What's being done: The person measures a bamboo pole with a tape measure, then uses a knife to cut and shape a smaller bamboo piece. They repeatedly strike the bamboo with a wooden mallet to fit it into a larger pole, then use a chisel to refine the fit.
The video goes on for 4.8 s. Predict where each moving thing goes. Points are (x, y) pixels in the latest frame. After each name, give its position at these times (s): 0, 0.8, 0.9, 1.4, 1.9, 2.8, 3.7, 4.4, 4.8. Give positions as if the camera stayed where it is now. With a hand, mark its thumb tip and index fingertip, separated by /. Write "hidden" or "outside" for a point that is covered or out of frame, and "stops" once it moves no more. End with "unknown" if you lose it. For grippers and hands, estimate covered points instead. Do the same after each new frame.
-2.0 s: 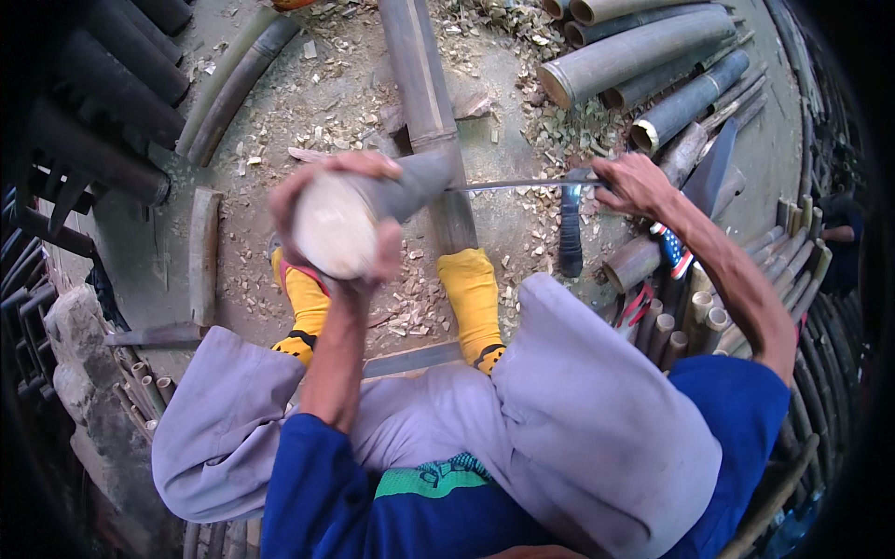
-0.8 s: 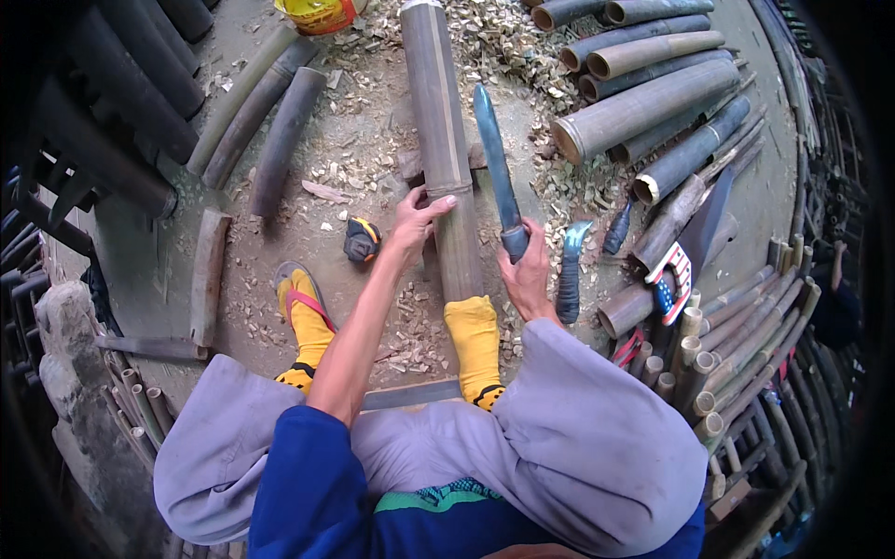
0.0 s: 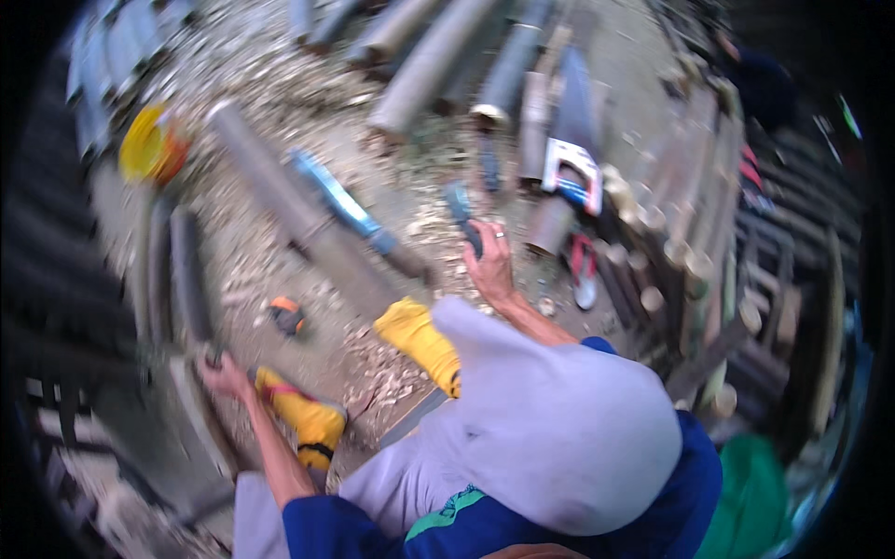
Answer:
long machete knife: (352, 214) (356, 209) (346, 204) (357, 211) (304, 219) (288, 265) stops
wooden club mallet: (533, 129) (539, 127) (536, 121) (540, 134) (434, 190) (365, 233) (363, 243) (327, 203) (296, 223)
left hand: (220, 354)/(205, 352) (412, 264)/(373, 249) (412, 253)/(367, 245) (407, 233)/(379, 232) (294, 283)/(289, 284) (260, 311)/(250, 316) (257, 311)/(246, 314) (260, 308)/(252, 307) (264, 304)/(258, 303)
right hand: (466, 247)/(473, 224) (522, 157)/(547, 129) (520, 152)/(547, 120) (553, 131)/(542, 130) (462, 220)/(466, 191) (420, 281)/(418, 200) (419, 281)/(410, 202) (404, 240)/(384, 145) (358, 232)/(300, 182)

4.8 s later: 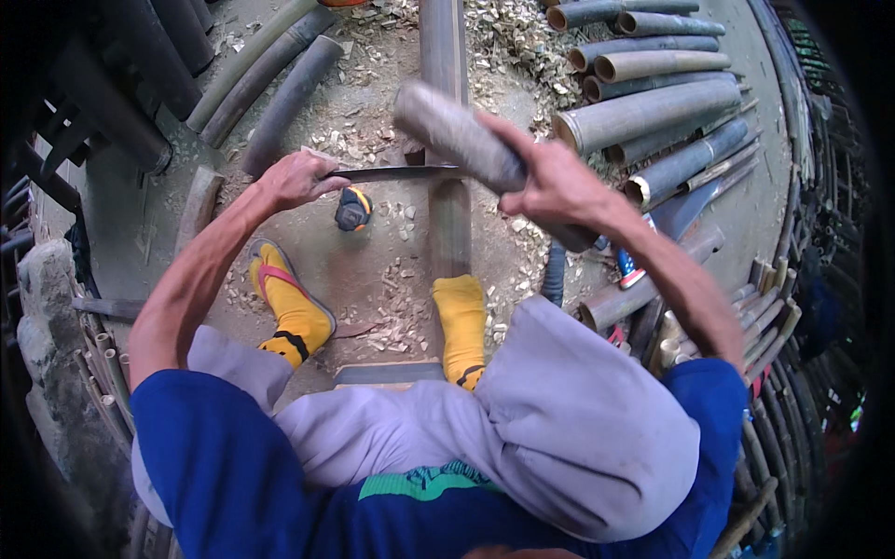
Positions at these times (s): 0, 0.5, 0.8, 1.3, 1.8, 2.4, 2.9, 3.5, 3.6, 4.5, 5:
long machete knife: (387, 173) (380, 177) (391, 178) (395, 181) (386, 218) outside outside (387, 243) (386, 244) (380, 230) (381, 222)
wooden club mallet: (482, 154) (481, 163) (575, 81) (489, 135) (517, 237) (510, 248) (516, 248) (507, 243) (503, 244) (416, 385) (442, 260)
left hand: (340, 187)/(331, 181) (342, 191)/(330, 184) (346, 192)/(333, 185) (350, 198)/(326, 195) (326, 256)/(321, 235) (230, 45)/(219, 32) (243, 25)/(237, 15) (311, 251)/(310, 241) (310, 253)/(308, 243) (305, 229)/(306, 218) (308, 216)/(311, 203)
right hand: (500, 197)/(482, 112) (509, 203)/(491, 116) (530, 121)/(561, 57) (507, 221)/(522, 142) (511, 287)/(545, 239) (503, 299)/(544, 252) (509, 297)/(541, 261) (502, 296)/(534, 252) (499, 299)/(530, 254) (485, 329)/(454, 315) (483, 301)/(455, 293)

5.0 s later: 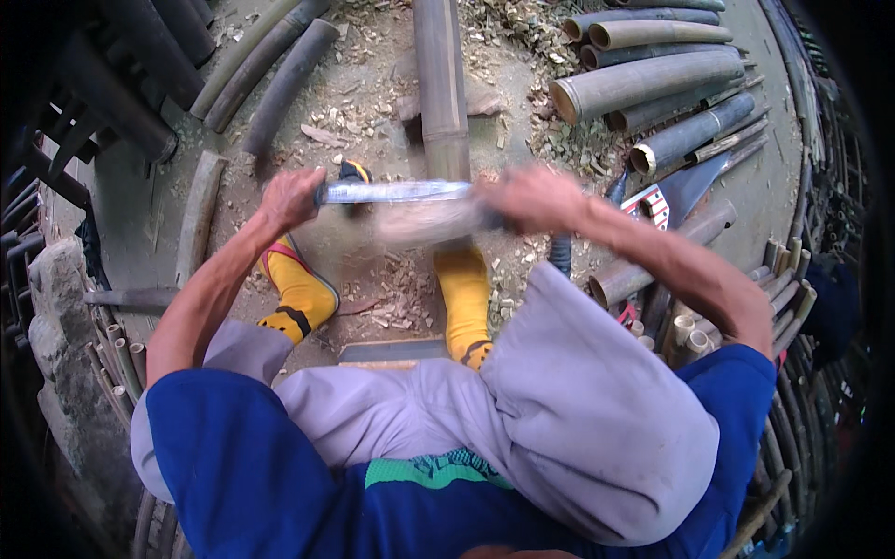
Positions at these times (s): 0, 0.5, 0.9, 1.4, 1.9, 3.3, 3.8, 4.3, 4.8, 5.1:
long machete knife: (385, 191) (391, 181) (388, 180) (392, 177) (391, 171) (375, 138) (388, 132) (385, 130) (382, 134) (390, 132)
wooden club mallet: (441, 219) (421, 254) (401, 303) (441, 330) (450, 194) (521, 225) (541, 199) (476, 108) (467, 119) outside
left hand: (312, 187)/(314, 175) (312, 185)/(317, 170) (318, 186)/(319, 173) (322, 180)/(325, 164) (316, 179)/(320, 163) (307, 172)/(302, 155) (309, 152)/(307, 140) (311, 152)/(316, 136) stops
right hand: (484, 261)/(454, 252) (481, 270)/(454, 245) (482, 275)/(448, 257) (495, 245)/(466, 225) (505, 227)/(501, 183) (523, 265)/(561, 217) (523, 249)/(566, 187) (485, 148)/(483, 66) (482, 138)/(487, 97) (522, 17)/outside

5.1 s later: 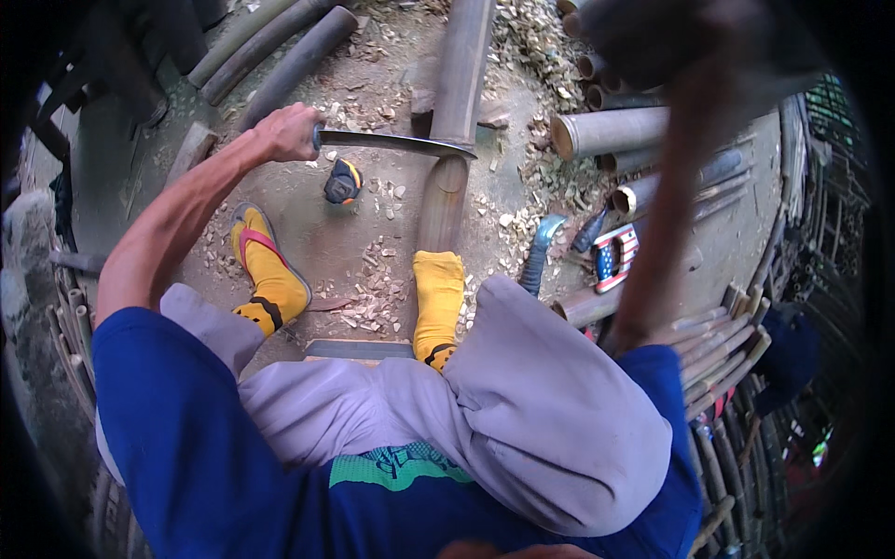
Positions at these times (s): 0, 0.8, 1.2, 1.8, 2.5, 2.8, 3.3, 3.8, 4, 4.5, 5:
long machete knife: (387, 141) (377, 150) (382, 151) (379, 206) (385, 185) (385, 182) (391, 169) (384, 149) stops
wooden club mallet: (671, 42) (491, 173) (501, 242) (514, 246) (440, 291) (438, 272) (522, 163) (510, 202) (504, 197) (502, 199) (514, 184)
left hand: (309, 150)/(316, 134) (304, 183)/(306, 169) (308, 168)/(309, 153) (304, 197)/(307, 185) (303, 170)/(314, 156) (304, 168)/(315, 153) (309, 176)/(309, 163) (307, 163)/(310, 144) stops
right hand: (567, 80)/(608, 30) (490, 239)/(519, 178) (489, 290)/(525, 257) (492, 288)/(520, 259) (481, 281)/(464, 259) (482, 264)/(470, 236) (512, 215)/(547, 168) (494, 248)/(546, 191) (489, 243)/(538, 187) (489, 245)/(537, 186) unknown

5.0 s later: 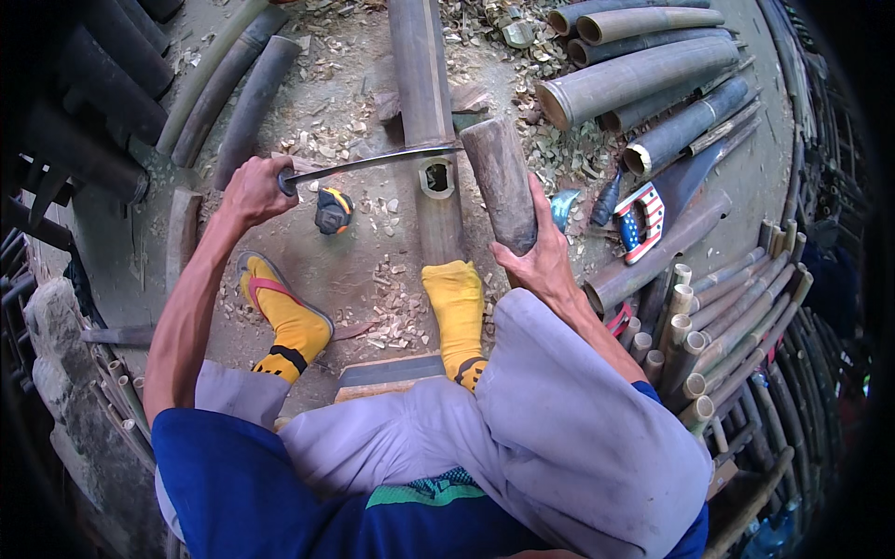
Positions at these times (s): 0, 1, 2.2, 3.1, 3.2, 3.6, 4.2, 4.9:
long machete knife: (365, 162) (366, 163) (369, 167) (372, 179) (371, 184) (375, 198) (369, 209) (370, 204)
wooden club mallet: (508, 176) (529, 129) (454, 150) (508, 219) (504, 227) (525, 224) (486, 252) (440, 356)
left hand: (289, 196)/(290, 175) (287, 195)/(292, 173) (294, 197)/(303, 174) (309, 219)/(309, 195) (304, 219)/(300, 197) (299, 219)/(294, 203) (288, 217)/(289, 206) (286, 209)/(289, 197)

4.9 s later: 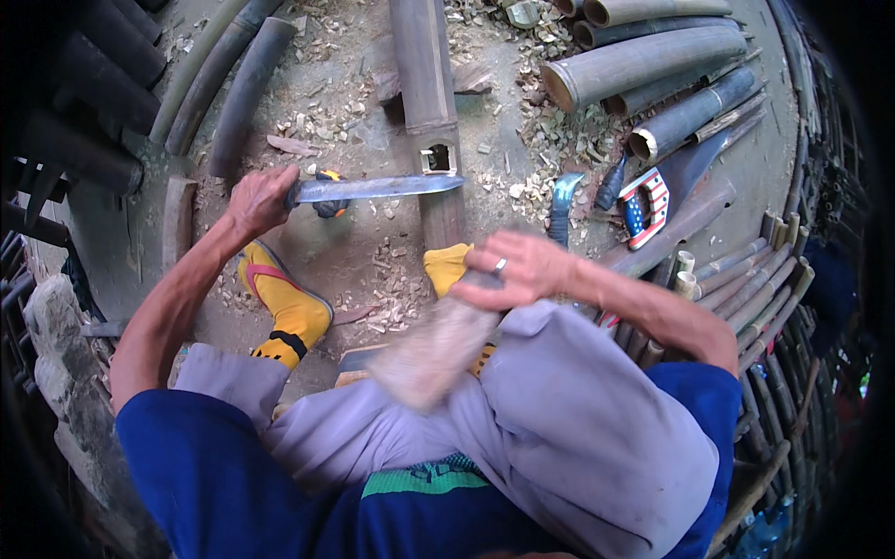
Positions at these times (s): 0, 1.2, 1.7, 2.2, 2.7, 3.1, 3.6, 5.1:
long machete knife: (368, 187) (361, 153) (358, 156) (364, 174) (383, 194) (383, 180) (364, 179) (370, 210)
wooden club mallet: (441, 342) (518, 115) (479, 72) (534, 132) (545, 199) (472, 269) (441, 195) (536, 190)
left hand: (282, 194)/(285, 182) (287, 192)/(281, 178) (283, 192)/(276, 180) (294, 207)/(287, 194) (306, 211)/(303, 192) (295, 184)/(301, 171) (293, 183)/(301, 165) (294, 202)/(294, 185)
right hand: (487, 284)/(457, 269) (510, 191)/(564, 79) (463, 124)/outside (524, 179)/(566, 96) (529, 248)/(575, 184) (504, 272)/(500, 251) (477, 253)/(466, 187) (527, 250)/(569, 173)

